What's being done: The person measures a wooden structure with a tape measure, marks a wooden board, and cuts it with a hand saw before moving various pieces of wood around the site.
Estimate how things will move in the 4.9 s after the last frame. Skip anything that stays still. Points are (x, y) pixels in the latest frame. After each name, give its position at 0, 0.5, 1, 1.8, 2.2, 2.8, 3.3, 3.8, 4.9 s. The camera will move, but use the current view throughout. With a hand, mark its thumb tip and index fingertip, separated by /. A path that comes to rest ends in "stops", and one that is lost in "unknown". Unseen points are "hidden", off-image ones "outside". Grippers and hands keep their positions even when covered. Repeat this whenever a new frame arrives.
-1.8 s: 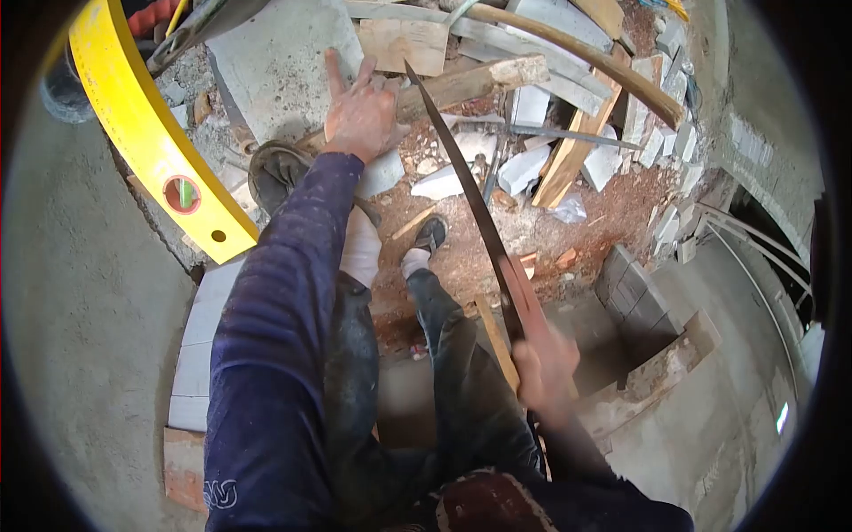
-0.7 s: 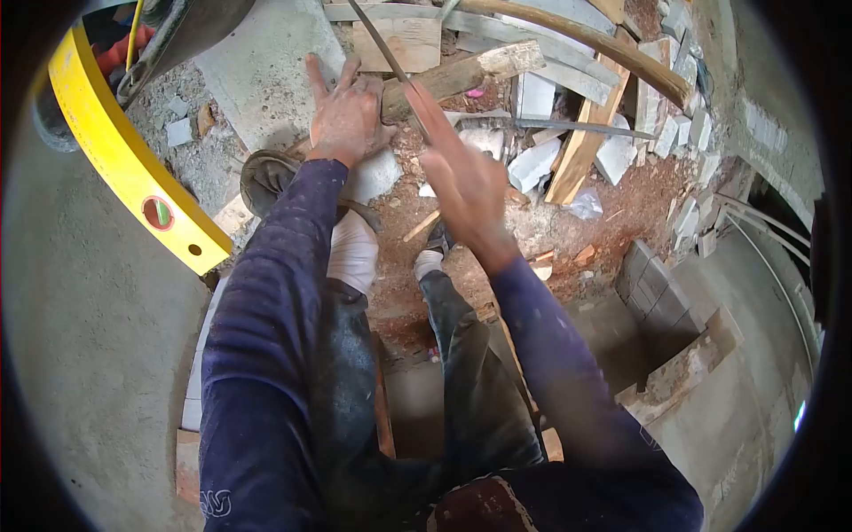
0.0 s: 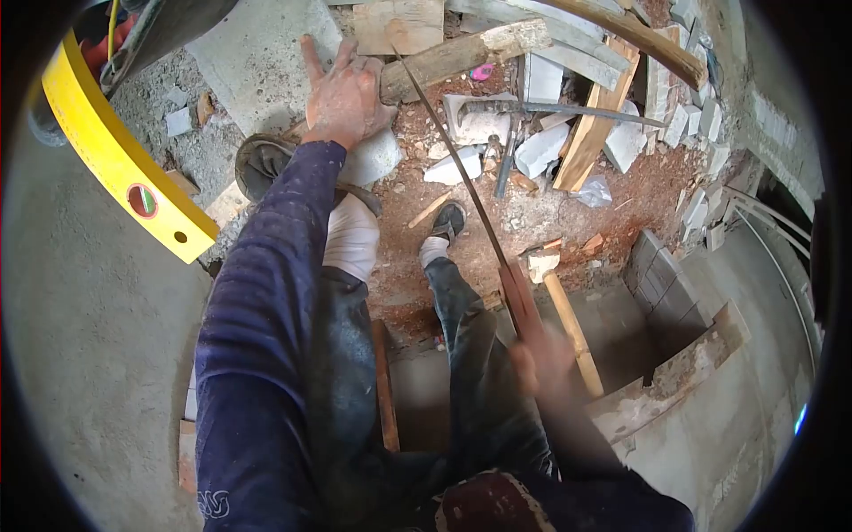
hand saw with wooden handle: (477, 206) (473, 208) (505, 207) (561, 244) (574, 235) (595, 207) (656, 193) (603, 141) (603, 141)
whitish wooden slat: (566, 57) (566, 57) (566, 57) (566, 57) (566, 57) (566, 57) (566, 57) (566, 57) (524, 99)
left hand: (390, 107)/(374, 67) (388, 104)/(371, 63) (391, 105)/(375, 62) (384, 261)/(383, 225) (396, 290)/(382, 277) (430, 341)/(407, 323) (437, 337)/(419, 320) (465, 331)/(448, 320) (458, 326)/(439, 317)
right hand: (510, 345)/(516, 304) (500, 331)/(509, 282) (544, 300)/(558, 243) (607, 313)/(611, 301) (633, 290)/(640, 286) (633, 263)/(640, 248) (665, 223)/(683, 215) (557, 226)/(552, 222) (549, 153)/(559, 141)

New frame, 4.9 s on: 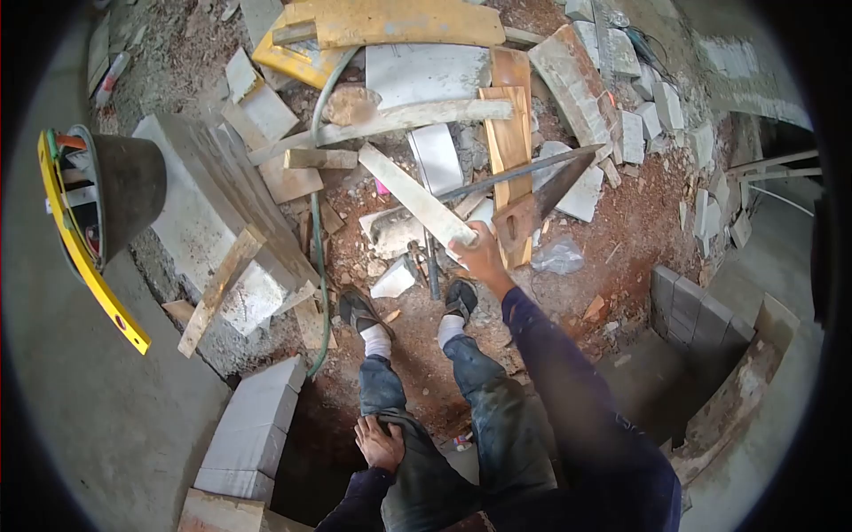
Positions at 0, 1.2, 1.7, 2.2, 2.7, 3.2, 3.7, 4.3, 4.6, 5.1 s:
tan plywood panel with batten: (406, 23) (406, 23) (406, 23) (406, 23) (406, 23) (406, 23) (416, 19) (420, 15) (442, 70) (545, 154)
left hand: (393, 427)/(374, 419) (358, 424)/(342, 410) (349, 425)/(335, 410) (359, 434)/(351, 417) (433, 386)/(424, 371) (398, 56)/(387, 61) (366, 19)/(362, 23) (418, 30)/(390, 15) (488, 95)/(471, 78) (535, 185)/(563, 175)
right hand: (453, 242)/(468, 225) (298, 303)/(299, 277) (435, 384)/(438, 378) (437, 326)/(440, 314) (511, 369)/(520, 345) (541, 372)/(545, 355) (546, 358)/(549, 343) (530, 370)/(536, 358) (524, 369)/(530, 356) (606, 225)/(596, 212)

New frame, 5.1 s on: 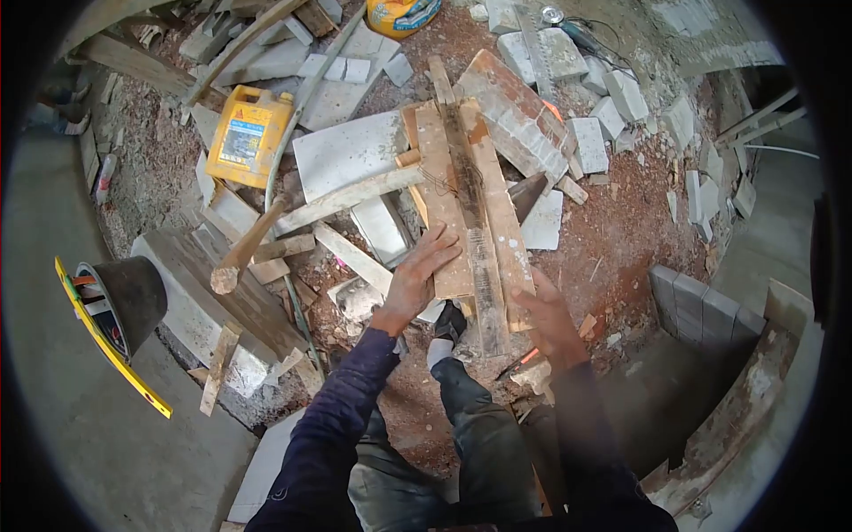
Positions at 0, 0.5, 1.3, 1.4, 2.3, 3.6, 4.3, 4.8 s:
whitish wooden slat: (359, 263) (359, 263) (359, 263) (359, 263) (304, 329) (320, 269) stops
tan plywood panel with batten: (471, 206) (443, 210) (358, 124) (365, 113) stops
left hand: (433, 260)/(456, 246) (452, 330)/(426, 317) (338, 375)/(335, 369) (358, 423)/(354, 417) (288, 442)/(281, 435) (345, 484)/(334, 458) (337, 466)/(333, 453) (413, 440)/(391, 430)
right hand: (516, 284)/(511, 268) (457, 312)/(467, 293) (351, 221)/(362, 205) (372, 258)/(382, 231) (356, 388)/(357, 362) (412, 469)/(432, 443) (478, 495)/(478, 487) (585, 471)/(585, 469)

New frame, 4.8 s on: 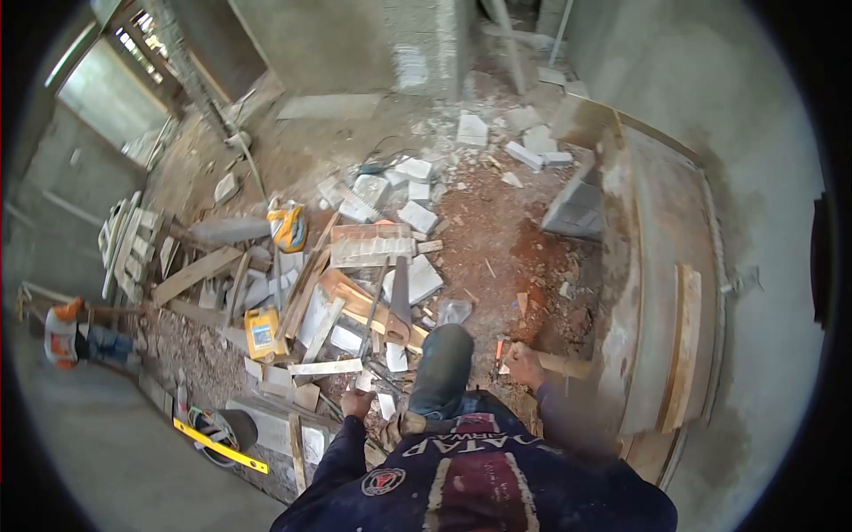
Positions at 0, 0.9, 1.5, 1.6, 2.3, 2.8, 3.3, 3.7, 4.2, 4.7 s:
left hand: (373, 392)/(365, 396) (422, 151)/(418, 157) (413, 222)/(417, 229) (425, 201)/(427, 208) (417, 173)/(420, 176) (271, 104)/(277, 107) (276, 182)/(279, 185) (217, 183)/(223, 184) (142, 204)/(144, 205) (148, 226)/(149, 228)
right hand: (504, 359)/(508, 359) (508, 161)/(502, 157) (503, 114)/(504, 120) (499, 96)/(501, 99) (423, 71)/(425, 74) (340, 60)/(341, 62) (267, 102)/(272, 108) (233, 115)/(236, 120) (181, 155)/(186, 158) (167, 168)/(170, 169)

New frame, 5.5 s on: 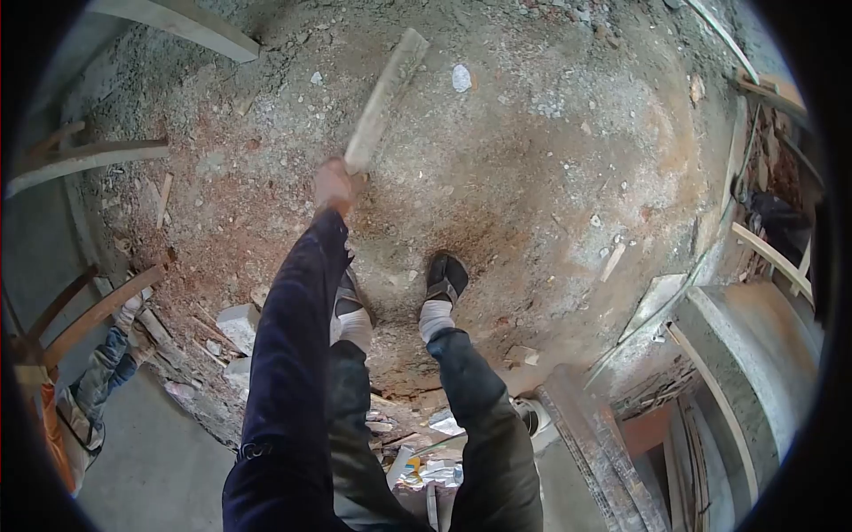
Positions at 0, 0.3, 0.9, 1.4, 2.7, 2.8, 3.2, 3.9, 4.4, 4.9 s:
short pale wooden board: (386, 101) (379, 123) hidden outside outside outside outside hidden hidden hidden
left hand: (362, 178)/(343, 162) (338, 234)/(330, 208) unknown
right hand: (504, 499)/(497, 505) (527, 459)/(526, 458) unknown

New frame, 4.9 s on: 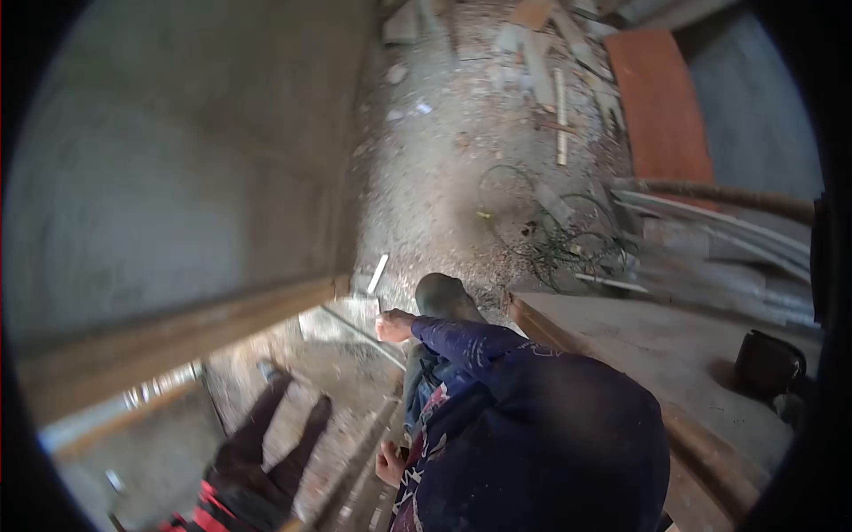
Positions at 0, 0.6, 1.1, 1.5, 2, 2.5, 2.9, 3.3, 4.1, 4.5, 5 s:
long board with reddish and grey faces: (538, 66) (538, 66) (538, 64) (550, 9) (527, 45) (447, 137) (392, 211) (431, 290) (453, 406) (494, 445) (565, 463)
left hand: (380, 442)/(391, 445) (354, 220)/(349, 231) (436, 82)/(430, 91) (496, 7)/(496, 18) (494, 40)/(506, 47) (418, 102)/(427, 116) (422, 156)/(430, 155) (446, 223)/(456, 232) (502, 393)/(501, 389) (547, 391)/(552, 391) (551, 394)/(568, 380)
right hand: (383, 335)/(384, 331) (530, 131)/(526, 133) (548, 102)/(547, 104) (553, 45)/(556, 47) (468, 49)/(501, 62) (378, 132)/(362, 145) (329, 194)/(326, 202) (383, 279)/(389, 274) (435, 401)/(443, 391) (481, 442)/(485, 436) (564, 457)/(570, 454)

